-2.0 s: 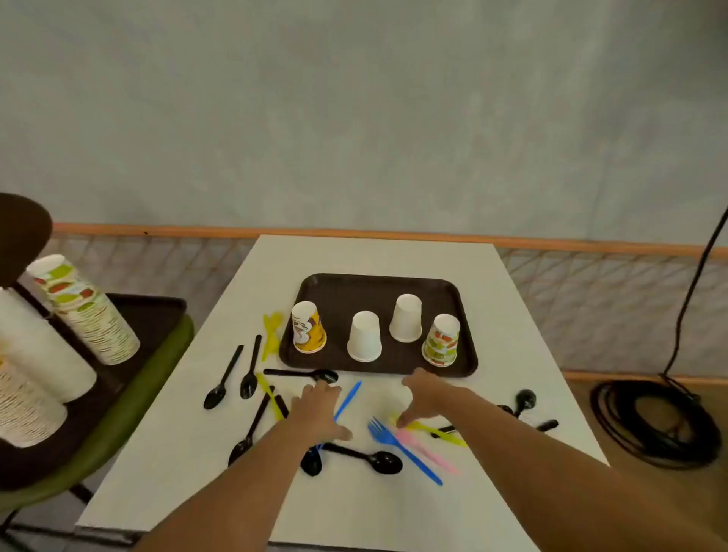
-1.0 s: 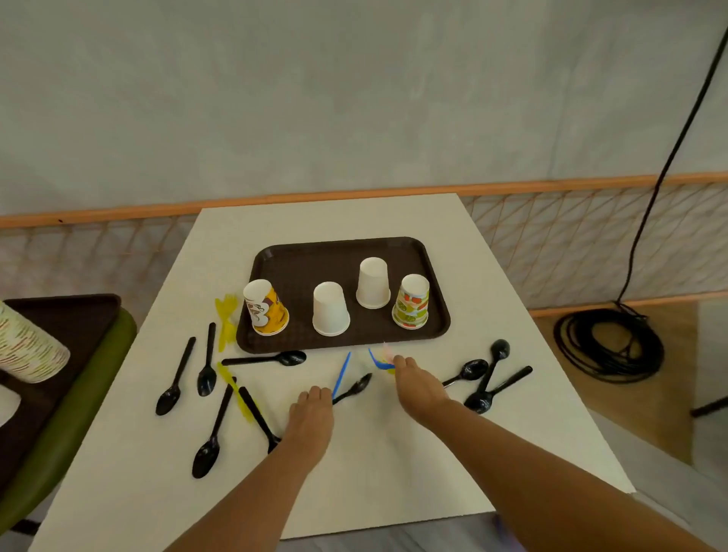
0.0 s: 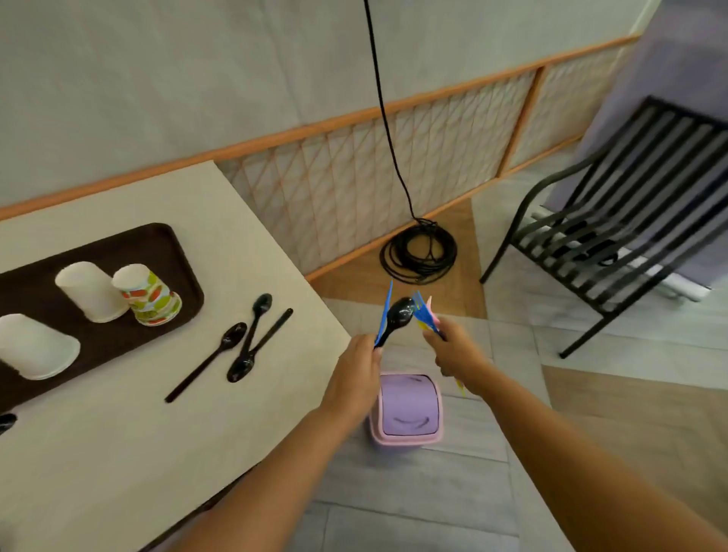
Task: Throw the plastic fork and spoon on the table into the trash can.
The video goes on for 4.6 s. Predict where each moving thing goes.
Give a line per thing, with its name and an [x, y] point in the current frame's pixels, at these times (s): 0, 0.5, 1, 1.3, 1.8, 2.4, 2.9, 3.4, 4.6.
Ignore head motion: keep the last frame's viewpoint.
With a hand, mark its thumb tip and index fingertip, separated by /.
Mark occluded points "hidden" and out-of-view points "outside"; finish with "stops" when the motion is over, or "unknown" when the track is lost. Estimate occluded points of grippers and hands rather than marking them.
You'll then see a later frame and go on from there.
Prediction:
blue plastic fork and black spoon: [390, 319] [430, 410] [407, 420] [405, 417] [407, 419] hidden hidden hidden hidden
bunch of blue, pink and yellow plastic forks: [429, 319] [468, 403] [429, 419] [423, 419] [414, 423] hidden hidden hidden hidden
black plastic spoon: [208, 361] [208, 361] [208, 361] [208, 361] [208, 361] [208, 361] [208, 361] [208, 361] [207, 325]
pair of black plastic spoons: [256, 339] [256, 339] [256, 339] [256, 339] [256, 339] [256, 339] [256, 339] [256, 339] [244, 311]
purple trash can swing lid: [408, 405] [408, 405] [409, 392] [409, 388] [413, 384] stops
left hand: [373, 347]/[374, 349] [421, 428]/[430, 410] [398, 429]/[403, 434] [402, 425]/[402, 424] [398, 423]/[399, 426] [402, 409]/[398, 416] [435, 342]/[437, 340] [361, 305]/[365, 300] [204, 332]/[201, 331]
right hand: [426, 330]/[423, 330] [480, 415]/[471, 415] [434, 427]/[434, 426] [424, 421]/[422, 418] [416, 426]/[414, 421] [425, 422]/[423, 424] [437, 361]/[440, 362] [364, 297]/[362, 303] [245, 308]/[253, 300]

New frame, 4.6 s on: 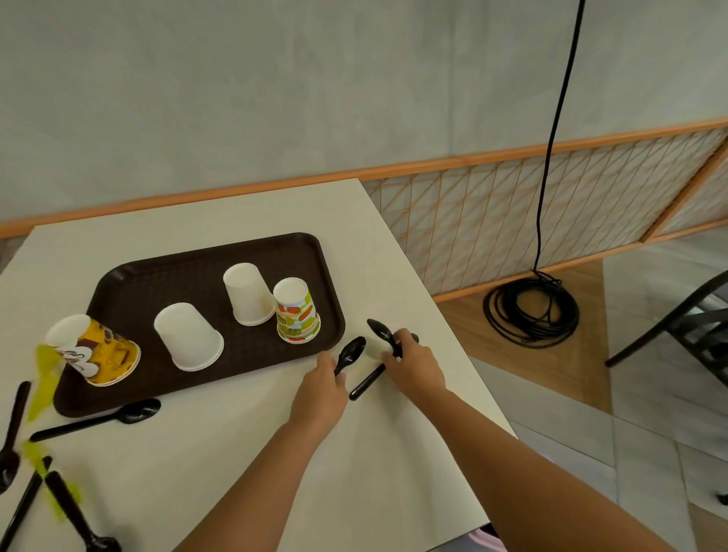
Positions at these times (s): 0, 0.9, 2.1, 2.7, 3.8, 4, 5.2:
black plastic spoon: [345, 361] [496, 369] [495, 528] hidden hidden hidden hidden
pair of black plastic spoons: [383, 354] [550, 360] [540, 547] hidden hidden hidden hidden
left hand: [342, 369]/[336, 364] [504, 389]/[508, 390] [501, 529]/[512, 530] [536, 491]/[537, 492] outside/[292, 544] outside [12, 542]/outside
right hand: [386, 350]/[392, 342] [555, 372]/[547, 381] [536, 545]/[531, 538] [561, 516]/[559, 522] [339, 530]/[347, 469] [225, 551]/[242, 500] [64, 467]/[86, 462]

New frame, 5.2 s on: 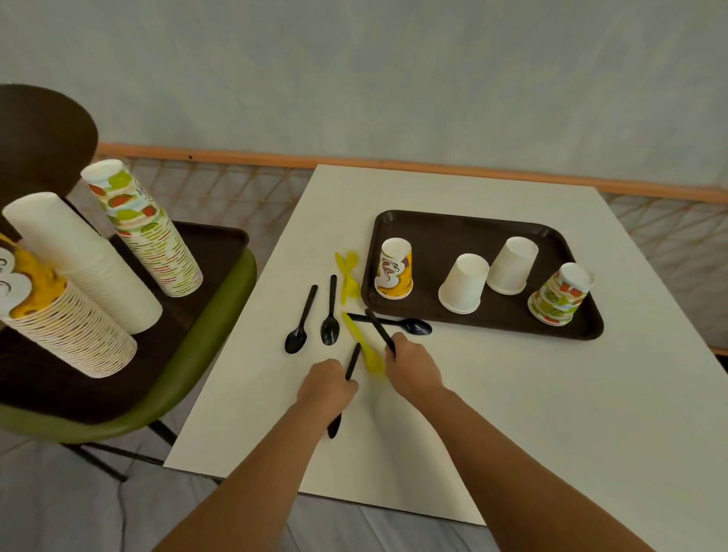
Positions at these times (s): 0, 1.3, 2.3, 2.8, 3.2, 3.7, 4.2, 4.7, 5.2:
bunch of black spoons and a yellow fork: [363, 359] [280, 358] [279, 369] [364, 388] outside outside outside outside hidden
pair of black plastic spoons: [361, 319] [355, 319] [331, 325] [432, 363] outside outside outside outside hidden
left hand: [350, 380]/[340, 388] [272, 327]/[277, 333] [277, 330]/[285, 341] [366, 344]/[375, 360] outside outside outside outside outside
right hand: [389, 345]/[392, 348] [367, 332]/[362, 314] [331, 329]/[338, 328] [417, 338]/[418, 344] outside outside outside outside outside

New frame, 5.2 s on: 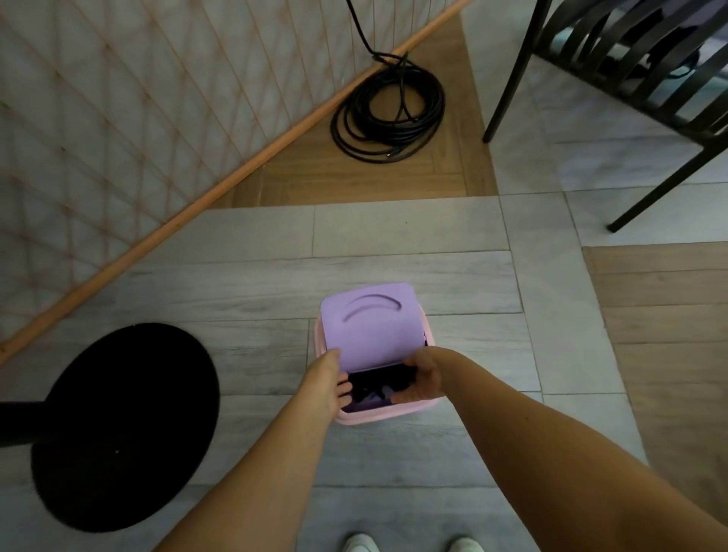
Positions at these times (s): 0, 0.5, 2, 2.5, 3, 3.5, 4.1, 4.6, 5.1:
left hand: [342, 352]/[343, 365] [364, 284]/[377, 282] unknown
right hand: [398, 376]/[395, 381] [411, 327]/[406, 332] unknown

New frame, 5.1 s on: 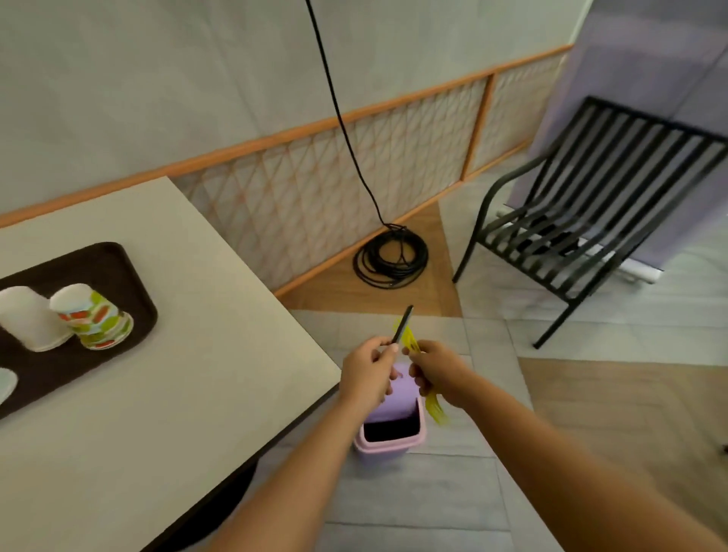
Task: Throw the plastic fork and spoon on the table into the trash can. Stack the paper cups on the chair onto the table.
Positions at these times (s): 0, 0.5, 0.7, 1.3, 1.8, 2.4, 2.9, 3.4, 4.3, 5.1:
black plastic spoon: [399, 330] [407, 374] [401, 394] hidden hidden hidden hidden hidden hidden hidden
pair of yellow plastic forks: [421, 373] [440, 397] [429, 418] [411, 434] [398, 416] hidden hidden hidden hidden hidden
left hand: [392, 344]/[397, 341] [395, 394]/[407, 393] [389, 413]/[398, 409] [378, 410]/[377, 417] [382, 396]/[383, 399] [406, 279]/[417, 274] [226, 231]/[237, 218] outside unknown
right hand: [409, 352]/[403, 355] [431, 388]/[431, 384] [424, 414]/[423, 409] [416, 433]/[412, 423] [414, 407]/[409, 409] [408, 303]/[402, 309] [272, 274]/[268, 271] outside unknown

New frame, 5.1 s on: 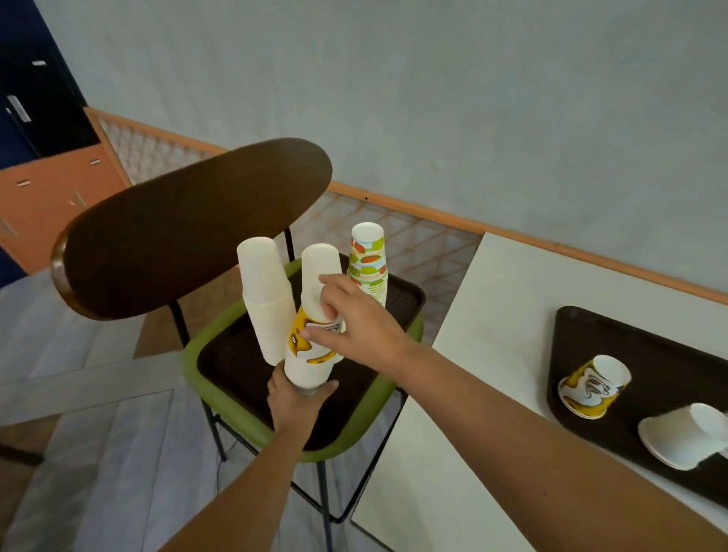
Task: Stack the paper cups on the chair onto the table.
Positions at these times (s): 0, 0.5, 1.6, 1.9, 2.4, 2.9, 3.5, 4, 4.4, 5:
stack of yellow cartoon paper cups: [312, 347] [324, 340] [510, 323] [527, 297] [546, 281] stops
stack of white paper cups: [321, 279] [321, 279] [321, 279] [321, 279] [321, 279] [321, 279] [325, 302] [350, 310] [390, 298] [526, 333]
left hand: [339, 384]/[287, 361] [344, 387]/[300, 354] [520, 373]/[488, 335] [538, 343]/[507, 313] [528, 330]/[507, 305] [410, 345]/[406, 339] [347, 349]/[302, 338] [367, 354]/[326, 323] [409, 355]/[369, 318] [536, 383]/[501, 343]
right hand: [303, 329]/[331, 317] [310, 319]/[337, 300] [532, 300]/[532, 257] [550, 272]/[549, 233] [557, 258]/[563, 224] [443, 234]/[439, 205] [327, 282]/[319, 253] [352, 294]/[369, 287] [389, 265]/[411, 258] [532, 304]/[546, 292]

